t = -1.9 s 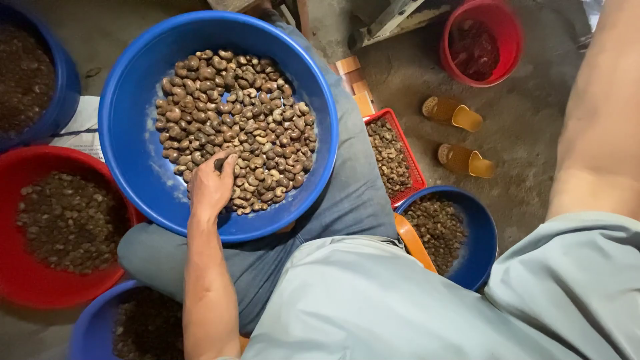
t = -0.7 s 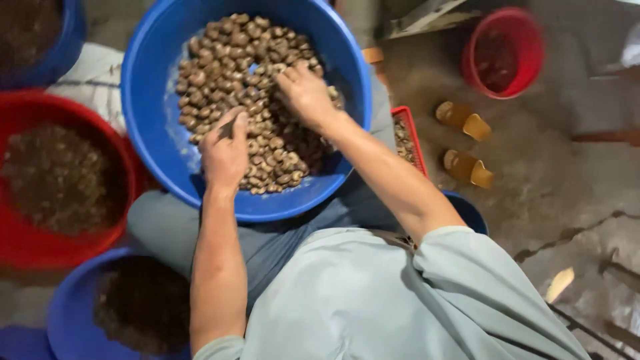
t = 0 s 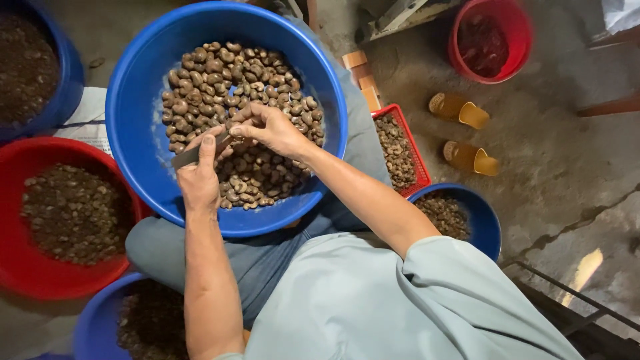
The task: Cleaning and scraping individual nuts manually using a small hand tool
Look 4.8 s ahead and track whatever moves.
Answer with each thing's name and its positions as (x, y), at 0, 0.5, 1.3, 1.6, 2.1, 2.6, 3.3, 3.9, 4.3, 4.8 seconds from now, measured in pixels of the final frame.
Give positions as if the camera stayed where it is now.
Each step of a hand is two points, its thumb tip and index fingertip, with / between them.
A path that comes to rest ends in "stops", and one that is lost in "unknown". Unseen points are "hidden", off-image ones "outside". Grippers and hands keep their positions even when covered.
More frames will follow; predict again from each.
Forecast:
left hand: (209, 136)/(218, 129) (208, 135)/(217, 128) (215, 134)/(223, 128) (219, 136)/(225, 130) (225, 138)/(230, 135) (217, 134)/(224, 130) (215, 134)/(220, 127) (225, 134)/(228, 127) (218, 134)/(223, 128) (213, 133)/(221, 127)
right hand: (233, 130)/(232, 118) (232, 137)/(230, 123) (234, 139)/(233, 126) (235, 138)/(237, 128) (234, 141)/(235, 126) (237, 139)/(236, 132) (238, 126)/(231, 137) (237, 133)/(228, 128) (236, 134)/(227, 124) (236, 139)/(235, 128)

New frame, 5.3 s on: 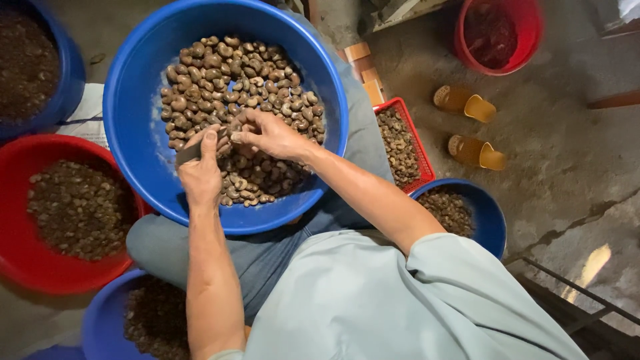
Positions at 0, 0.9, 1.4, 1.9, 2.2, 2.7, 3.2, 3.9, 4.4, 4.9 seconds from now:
small metal scraping knife: (197, 150) (181, 151) (173, 149) (178, 147) (182, 147) (190, 146) (189, 147) (188, 149) (183, 147) (188, 150)
left hand: (215, 131)/(221, 126) (196, 139)/(198, 128) (185, 137)/(192, 123) (190, 133)/(200, 123) (192, 133)/(200, 121) (201, 128)/(205, 117) (202, 128)/(205, 118) (202, 129)/(206, 121) (195, 129)/(200, 121) (206, 128)/(207, 117)
right hand: (234, 133)/(233, 125) (434, 210)/(444, 206) (374, 110)/(368, 97) (243, 81)/(232, 63) (231, 84)/(232, 72) (224, 113)/(222, 111) (221, 123)/(217, 114) (222, 128)/(215, 114) (220, 128)/(212, 115) (221, 118)/(211, 113)

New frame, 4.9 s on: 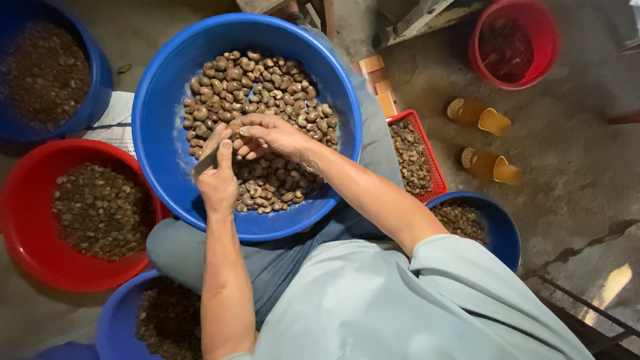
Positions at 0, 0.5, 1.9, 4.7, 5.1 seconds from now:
small metal scraping knife: (208, 161) (206, 161) (226, 157) (240, 156) (229, 160)
left hand: (226, 140)/(227, 129) (223, 141)/(225, 131) (239, 140)/(241, 132) (251, 148)/(251, 141) (236, 150)/(234, 144)
right hand: (240, 131)/(230, 125) (239, 131)/(232, 136) (440, 179)/(444, 178) unknown

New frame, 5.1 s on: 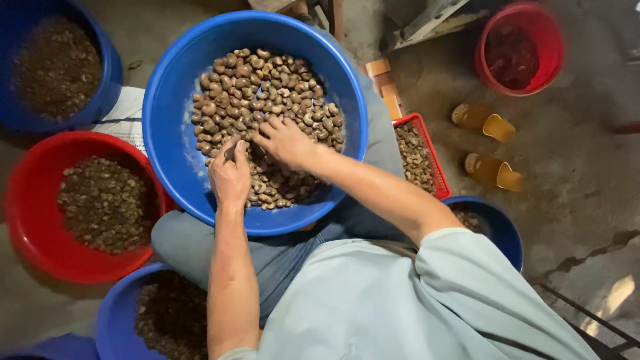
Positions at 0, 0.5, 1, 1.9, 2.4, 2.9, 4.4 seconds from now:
small metal scraping knife: (231, 152) (230, 151) (220, 151) (215, 151) (209, 150) (213, 151) (198, 149)
left hand: (238, 142)/(237, 136) (240, 142)/(240, 135) (231, 138)/(235, 130) (231, 132)/(235, 124) (225, 133)/(228, 125) (227, 133)/(229, 126) (210, 133)/(215, 124)
right hand: (266, 149)/(257, 136) (276, 134)/(270, 129) (275, 130)/(252, 124) (243, 131)/(236, 114) (245, 132)/(233, 124) (242, 135)/(236, 121) (262, 116)/(246, 107)

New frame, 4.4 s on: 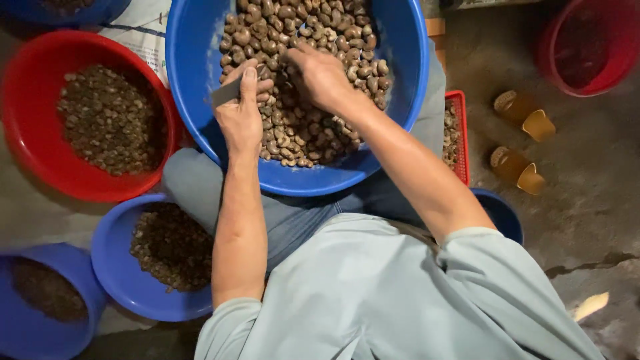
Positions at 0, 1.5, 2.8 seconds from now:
right hand: (305, 64)/(288, 50) (274, 81)/(272, 62) (280, 85)/(282, 64)

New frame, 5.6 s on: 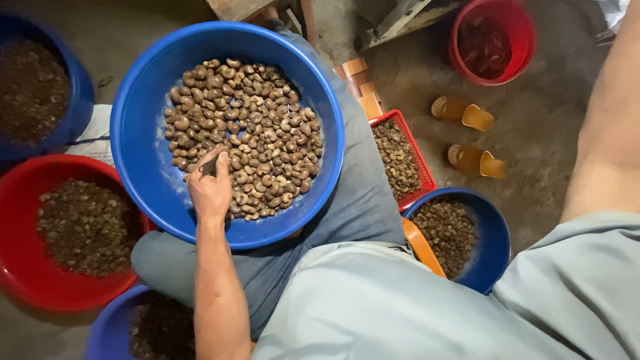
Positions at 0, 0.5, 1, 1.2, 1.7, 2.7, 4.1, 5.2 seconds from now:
small metal scraping knife: (210, 166) (211, 164) (209, 165) (185, 170) (182, 171) (203, 168) (192, 170) (190, 168)
brown cashew nut: hidden hidden hidden hidden hidden (228, 139) (221, 147) (220, 150)
left hand: (224, 155)/(224, 150) (223, 155)/(224, 150) (219, 156)/(220, 150) (194, 153)/(193, 144) (189, 150)/(188, 143) (220, 149)/(221, 142) (209, 149)/(211, 142) (204, 148)/(208, 140)

